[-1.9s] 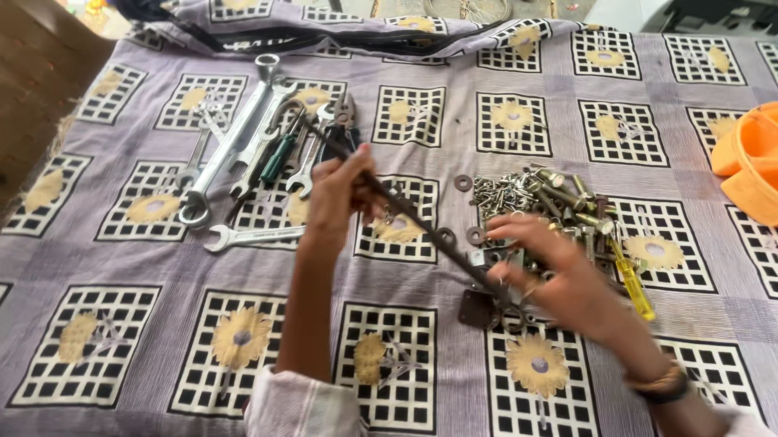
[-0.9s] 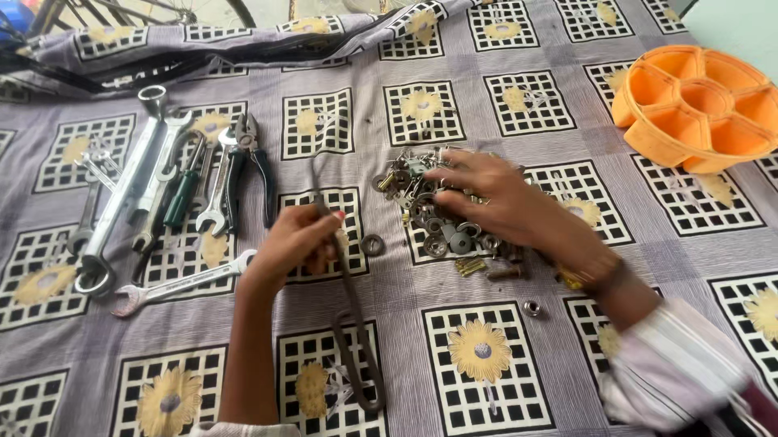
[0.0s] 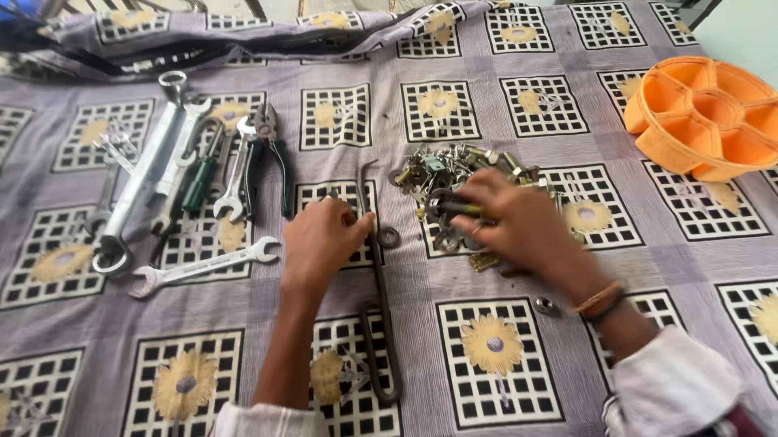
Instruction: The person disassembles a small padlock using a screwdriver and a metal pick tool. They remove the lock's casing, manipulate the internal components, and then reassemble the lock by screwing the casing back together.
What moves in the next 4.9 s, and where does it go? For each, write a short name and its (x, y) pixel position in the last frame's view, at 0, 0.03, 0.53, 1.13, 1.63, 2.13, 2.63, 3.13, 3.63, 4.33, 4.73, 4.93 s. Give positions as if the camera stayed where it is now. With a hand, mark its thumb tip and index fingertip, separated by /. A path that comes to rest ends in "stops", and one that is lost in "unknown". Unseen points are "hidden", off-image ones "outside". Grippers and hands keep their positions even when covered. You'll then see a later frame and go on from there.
long dark metal hook rod with loop handle: (378, 277) (378, 277) (370, 277) (370, 277) (370, 277) (386, 274) (361, 255) (303, 173) (340, 182) (214, 182) (218, 183) (222, 187)
yellow tester screwdriver: (484, 218) (477, 224) (475, 223) (226, 237) (180, 234) (195, 238) stops
small dark lock piece with sticker: (330, 207) (330, 207) (330, 207) (330, 207) (330, 207) (330, 207) (330, 207) (330, 207) (330, 207) (330, 207) (329, 237) (333, 242)
small metal cover plate with holes: (430, 309) (430, 309) (430, 309) (440, 249) (445, 244) (452, 227) (457, 212) (457, 212) hidden hidden (327, 204) (322, 183)
left hand: (371, 219)/(351, 239) (362, 214)/(346, 232) (398, 221)/(398, 207) (215, 184)/(223, 188) (248, 222)/(275, 215) (398, 267)/(366, 273) (361, 235)/(350, 255) (306, 171)/(319, 176) (344, 178)/(354, 179) (222, 167)/(242, 167) (222, 178)/(247, 170) (225, 178)/(249, 170)
right hand: (461, 222)/(468, 192) (457, 227)/(464, 197) (464, 228)/(468, 209) (454, 241)/(463, 214) (449, 258)/(450, 249) (429, 274)/(438, 261) (515, 257)/(514, 217) (489, 236)/(478, 171) (434, 334)/(408, 304) (362, 222)/(348, 209) (322, 222)/(312, 207) (327, 191)/(319, 171)

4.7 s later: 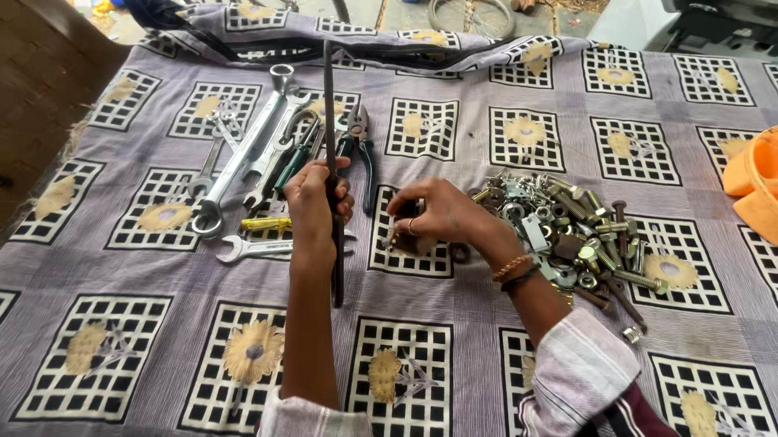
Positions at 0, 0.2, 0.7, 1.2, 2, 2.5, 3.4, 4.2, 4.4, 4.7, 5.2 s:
long dark metal hook rod with loop handle: (332, 174) (336, 178) (336, 174) (371, 203) (501, 242) (499, 246) (510, 231) (472, 268) (478, 255) (497, 254) (514, 241)
small dark lock piece with sticker: (405, 240) (411, 246) (419, 259) (366, 241) (258, 202) stops
small metal cover plate with holes: (408, 209) (414, 188) (410, 247) (348, 209) (214, 126) stops
left hand: (325, 169)/(347, 166) (328, 170)/(350, 166) (332, 168)/(351, 169) (365, 166)/(376, 172) (433, 171)/(447, 151) (433, 179)/(439, 178) (385, 162)/(386, 163) (386, 159)/(405, 176) (403, 154)/(429, 164) (422, 166)/(438, 164) (460, 188)/(470, 167)
right hand: (399, 225)/(390, 209) (415, 197)/(408, 176) (416, 271)/(401, 247) (340, 189)/(340, 176) (548, 322)/(539, 303) (567, 334)/(553, 287) (551, 320)/(543, 271) (515, 338)/(528, 287) (521, 319)/(538, 296) (552, 309)/(555, 284) (523, 314)/(520, 305)

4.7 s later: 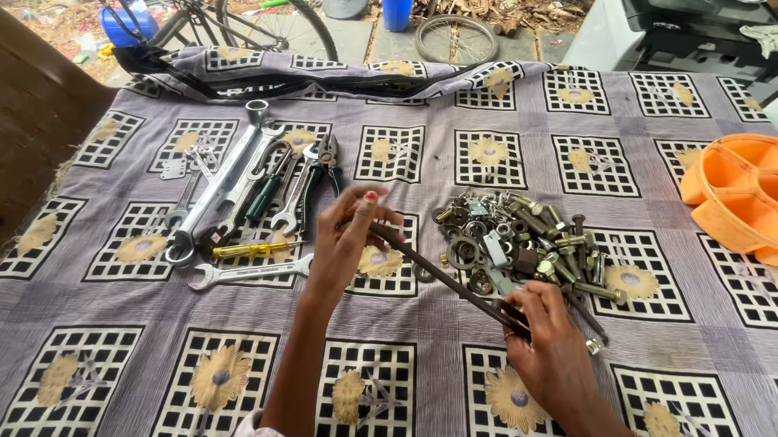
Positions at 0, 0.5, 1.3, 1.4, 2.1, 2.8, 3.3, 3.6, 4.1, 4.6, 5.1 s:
long dark metal hook rod with loop handle: (444, 278) (455, 265) (451, 339) (448, 351) (475, 368) (444, 262) (440, 277) (438, 276) (428, 289) (427, 280) (425, 283)
left hand: (369, 197)/(387, 195) (400, 218)/(411, 197) (381, 321)/(419, 313) (383, 350)/(429, 340) (395, 387)/(448, 365) (326, 203)/(396, 172) (327, 204)/(392, 202) (331, 203)/(396, 206) (328, 197)/(386, 246) (219, 199)/(299, 136) (219, 198)/(293, 133)
right hand: (511, 330)/(512, 305) (481, 337)/(479, 328) (478, 355)/(486, 340) (484, 349)/(493, 334) (500, 335)/(508, 317) (494, 326)/(505, 289) (487, 328)/(503, 288) (482, 327)/(499, 289) (482, 335)/(485, 311) (476, 349)/(476, 347) (469, 348)/(486, 356)

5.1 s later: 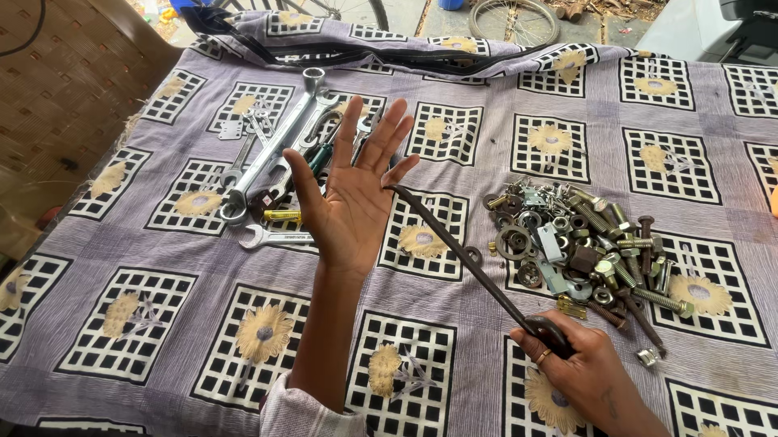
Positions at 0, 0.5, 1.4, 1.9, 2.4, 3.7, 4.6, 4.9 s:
long dark metal hook rod with loop handle: (472, 267) (469, 270) (453, 292) (448, 299) (510, 269) (575, 331) (579, 336) (582, 333)
left hand: (286, 158)/(360, 97) (291, 156)/(366, 101) (277, 157)/(366, 108) (336, 162)/(400, 168) (432, 171)/(437, 171) (510, 254)/(521, 218) (510, 258)/(518, 214) (509, 257)/(517, 213)
right hand: (513, 338)/(529, 348) (511, 339)/(527, 352) (499, 360)/(517, 372) (503, 361)/(522, 377) (551, 342)/(564, 357) (623, 431)/outside (630, 433)/outside (633, 435)/(641, 434)

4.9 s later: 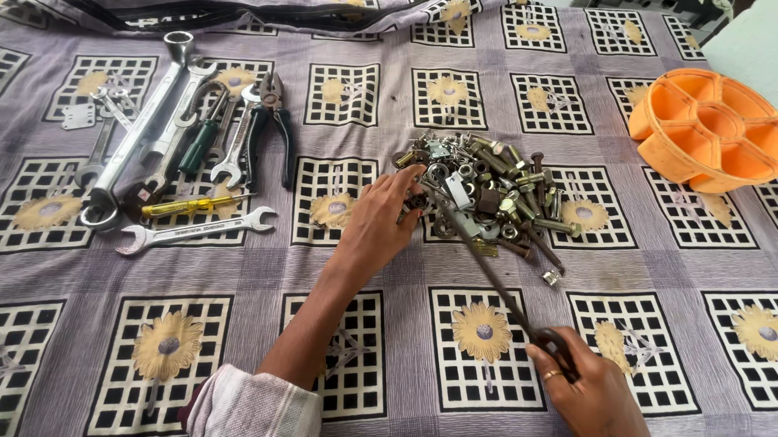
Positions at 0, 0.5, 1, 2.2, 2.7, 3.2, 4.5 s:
long dark metal hook rod with loop handle: (489, 272) (484, 275) (484, 271) (479, 261) (478, 265) (484, 263) (528, 259)
small round metal nut: (415, 202) (411, 202) (413, 202) (409, 195) (405, 196) (406, 196) (441, 197)
left hand: (418, 214)/(420, 170) (416, 214)/(417, 169) (418, 213)/(421, 175) (411, 208)/(415, 170) (414, 209)/(418, 170) (419, 209)/(422, 180) (434, 206)/(449, 180)
right hand: (534, 349)/(541, 347) (529, 345)/(539, 344) (528, 340)/(542, 348) (526, 334)/(537, 338) (526, 335)/(534, 344) (530, 319)/(541, 325) (558, 298)/(597, 303)

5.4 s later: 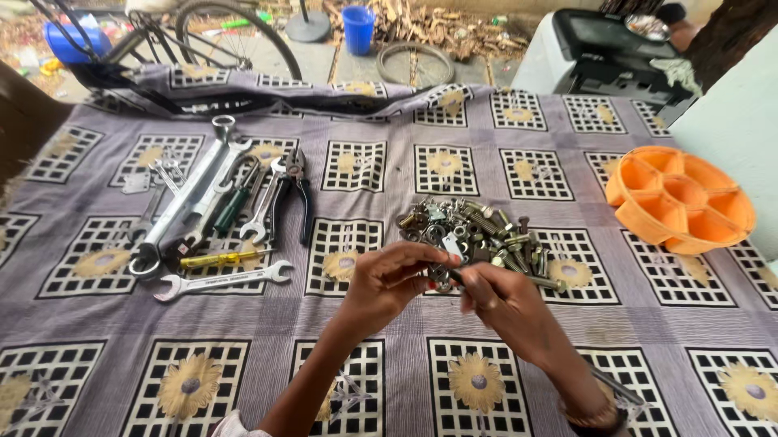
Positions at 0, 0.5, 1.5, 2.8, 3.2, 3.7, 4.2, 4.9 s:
long dark metal hook rod with loop handle: (541, 328) (501, 295) (442, 288) (451, 269) stops
small round metal nut: (440, 272) (409, 237) hidden (339, 210) (327, 208) (343, 209) stops
left hand: (430, 275)/(440, 256) (397, 260)/(411, 216) (279, 251)/(378, 247) (347, 219)/(355, 203) (318, 211)/(351, 206) (348, 223)/(353, 190) (344, 222)/(353, 186) (350, 221)/(356, 192)
right hand: (468, 274)/(464, 303) (417, 235)/(412, 246) (322, 255)/(335, 246) (383, 229)/(375, 211) (396, 225)/(393, 206) stops

